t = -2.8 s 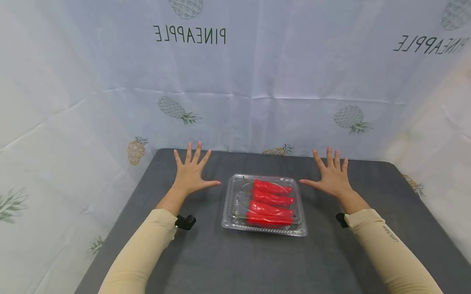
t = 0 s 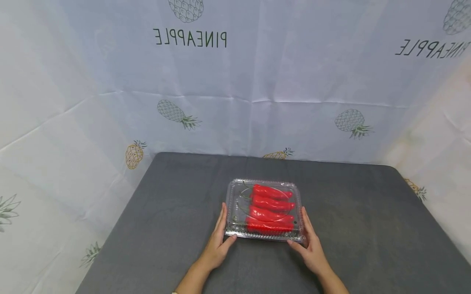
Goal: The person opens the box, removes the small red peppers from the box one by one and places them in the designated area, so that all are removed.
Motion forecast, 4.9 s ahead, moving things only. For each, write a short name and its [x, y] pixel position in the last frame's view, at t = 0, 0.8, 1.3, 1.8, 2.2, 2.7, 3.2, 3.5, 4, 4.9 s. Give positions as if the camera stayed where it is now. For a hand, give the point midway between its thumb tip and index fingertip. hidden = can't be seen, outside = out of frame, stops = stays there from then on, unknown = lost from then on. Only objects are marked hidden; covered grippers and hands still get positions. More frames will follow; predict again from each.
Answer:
right hand: [296, 226] [300, 228] [301, 228] [304, 227] [303, 227] [301, 227] [305, 210] [299, 192] [281, 188] [270, 192]

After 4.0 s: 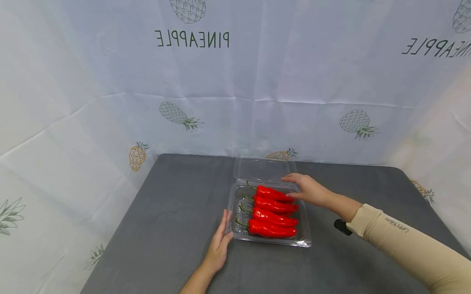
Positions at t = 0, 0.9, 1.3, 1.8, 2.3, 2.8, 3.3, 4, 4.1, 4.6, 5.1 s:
small red pepper: [274, 194] [273, 193] [273, 194] [271, 192] [277, 185] [287, 176] [296, 170] [310, 171] [311, 173] [308, 180] [308, 181]
right hand: [285, 190] [274, 194] [273, 194] [272, 194] [280, 187] [284, 176] [297, 164] [314, 166] [316, 167] [313, 176] [315, 178]

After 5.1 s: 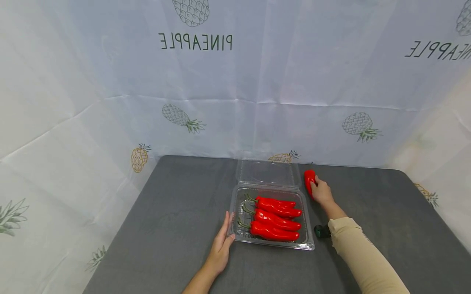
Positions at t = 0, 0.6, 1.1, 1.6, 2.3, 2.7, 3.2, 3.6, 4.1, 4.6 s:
small red pepper: [278, 208] [278, 208] [278, 208] [278, 208] [278, 208] [277, 207] [277, 207] [277, 207] [281, 201] [297, 192]
right hand: [317, 180] [318, 179] [307, 176] [293, 184] [277, 207] [275, 211] [276, 211] [276, 211] [282, 202] [290, 185]

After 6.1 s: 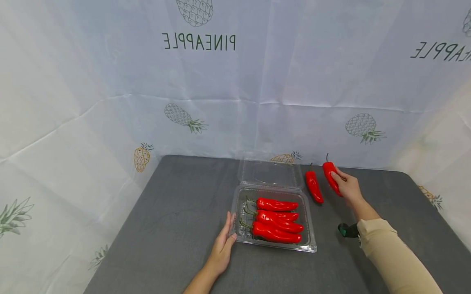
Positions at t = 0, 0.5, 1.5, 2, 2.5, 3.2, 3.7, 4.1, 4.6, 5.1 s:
small red pepper: [333, 178] [332, 181] [330, 186] stops
right hand: [337, 170] [337, 175] [337, 183] [339, 182] [335, 173] [297, 191] [277, 212] [273, 223] stops

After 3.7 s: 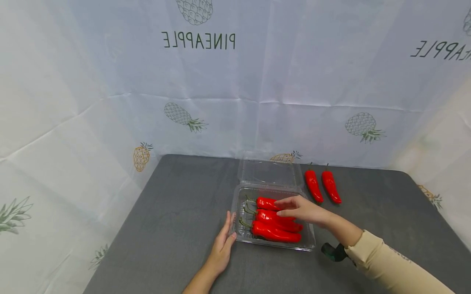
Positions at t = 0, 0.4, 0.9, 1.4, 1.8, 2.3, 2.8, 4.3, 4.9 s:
small red pepper: [277, 221] [277, 221] [276, 221] [276, 223] [275, 218] [284, 212] [299, 205] [341, 186] [347, 180]
right hand: [277, 212] [273, 222] [273, 221] [271, 220] [273, 216] [282, 211] [299, 200] [345, 181] [353, 175]

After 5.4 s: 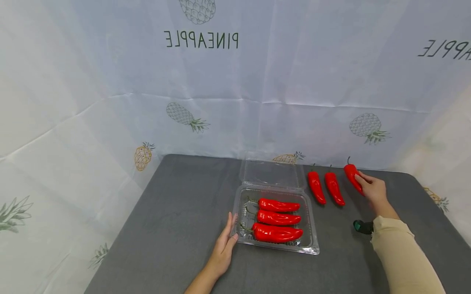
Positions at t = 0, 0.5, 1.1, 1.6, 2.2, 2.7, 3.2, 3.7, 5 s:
small red pepper: [355, 180] [351, 188] stops
right hand: [362, 174] [358, 183] [359, 185] [363, 177] [361, 179] [354, 182] [340, 185] [332, 187] [295, 207]

